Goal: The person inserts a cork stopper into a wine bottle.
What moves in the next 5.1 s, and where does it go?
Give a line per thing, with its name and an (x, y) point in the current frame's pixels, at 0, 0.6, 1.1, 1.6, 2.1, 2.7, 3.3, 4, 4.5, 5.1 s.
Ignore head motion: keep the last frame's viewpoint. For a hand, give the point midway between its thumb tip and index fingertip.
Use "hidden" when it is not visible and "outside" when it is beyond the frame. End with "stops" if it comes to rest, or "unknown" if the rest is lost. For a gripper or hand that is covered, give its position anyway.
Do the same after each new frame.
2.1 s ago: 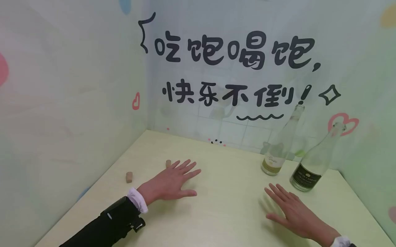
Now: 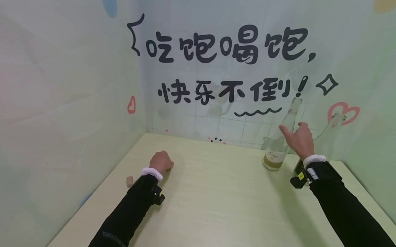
clear wine bottle with white and gold label: (280, 138) (281, 138) (276, 137) (265, 137) (258, 140) (240, 150) (227, 159) (223, 181) (228, 194) (234, 201)
tan cork stopper: (171, 164) (176, 159) (179, 155) (185, 140) (192, 134) (208, 118) (217, 110) (222, 108) (232, 116) (255, 136)
left hand: (168, 164) (170, 163) (179, 153) (185, 135) (191, 128) (207, 113) (216, 106) (221, 103) (231, 111) (252, 129)
right hand: (285, 125) (279, 126) (274, 125) (263, 126) (254, 130) (235, 139) (222, 149) (217, 170) (222, 185) (227, 191)

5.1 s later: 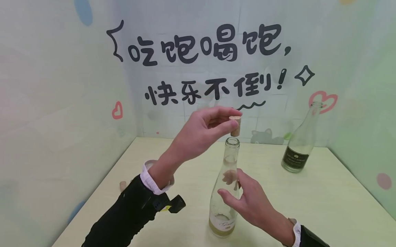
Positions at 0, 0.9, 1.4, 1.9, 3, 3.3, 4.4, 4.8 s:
clear wine bottle with white and gold label: (226, 191) (226, 191) (231, 187) (235, 183) (232, 186) (232, 186) (231, 186) (229, 184)
tan cork stopper: (235, 126) (235, 135) (240, 136) (239, 136) (237, 137) (236, 137) (234, 137) (231, 135)
left hand: (234, 121) (235, 133) (242, 135) (243, 134) (239, 135) (238, 134) (229, 179) (228, 187)

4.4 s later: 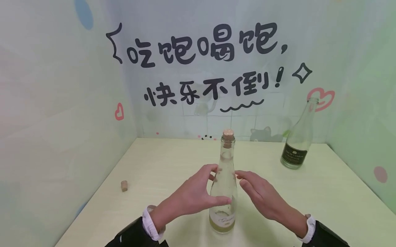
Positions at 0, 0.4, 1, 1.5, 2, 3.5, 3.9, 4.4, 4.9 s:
clear wine bottle with white and gold label: (224, 187) (222, 185) (208, 170) (191, 160) (175, 149) (151, 132) (150, 131) stops
tan cork stopper: (228, 138) (226, 135) (207, 124) (188, 116) (168, 107) (141, 95) stops
left hand: (221, 180) (221, 187) (207, 171) (191, 161) (175, 150) (151, 132) (148, 130) (149, 131) (142, 139)
right hand: (233, 175) (243, 185) (259, 191) (272, 189) (283, 188) (303, 184) (307, 184) (312, 183) (317, 179)

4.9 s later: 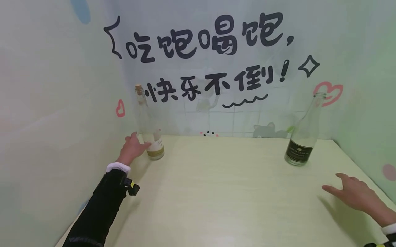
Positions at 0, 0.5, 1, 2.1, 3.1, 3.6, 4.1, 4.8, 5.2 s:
tan cork stopper: (124, 182) (124, 182) (125, 183) hidden (170, 145) (187, 136) (205, 128) (221, 127) (221, 126)
left hand: (143, 137) (132, 164) (130, 180) (135, 168) (171, 145) (188, 137) (206, 129) (222, 127) (223, 127)
right hand: (324, 177) (326, 177) (329, 177) (331, 174) (324, 152) (313, 135) (306, 123) (300, 118) (299, 120)

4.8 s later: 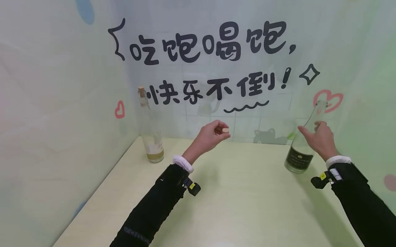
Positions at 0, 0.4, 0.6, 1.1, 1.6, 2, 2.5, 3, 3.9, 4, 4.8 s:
clear wine bottle with black label: (306, 139) (305, 140) (303, 140) (294, 140) (282, 141) (269, 144) (255, 152) (247, 159) (236, 184) (236, 188) (233, 204)
tan cork stopper: (225, 131) (226, 130) (226, 131) (223, 129) (224, 126) (225, 127) (228, 129) (229, 128) (225, 115) (225, 116) (243, 137)
left hand: (225, 132) (226, 132) (225, 132) (224, 131) (224, 127) (226, 128) (228, 129) (230, 127) (226, 114) (227, 114) (243, 134)
right hand: (301, 124) (300, 126) (298, 126) (289, 127) (275, 128) (262, 132) (248, 141) (238, 148) (228, 174) (227, 178) (224, 194)

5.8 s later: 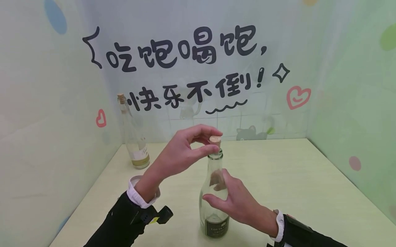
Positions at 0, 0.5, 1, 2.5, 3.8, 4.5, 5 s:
tan cork stopper: (215, 144) (211, 148) stops
left hand: (216, 143) (211, 146) (213, 152) (212, 152) (214, 153) (207, 162) (209, 183)
right hand: (205, 186) (202, 189) (204, 190) (202, 191) (203, 190) (211, 180) (223, 176)

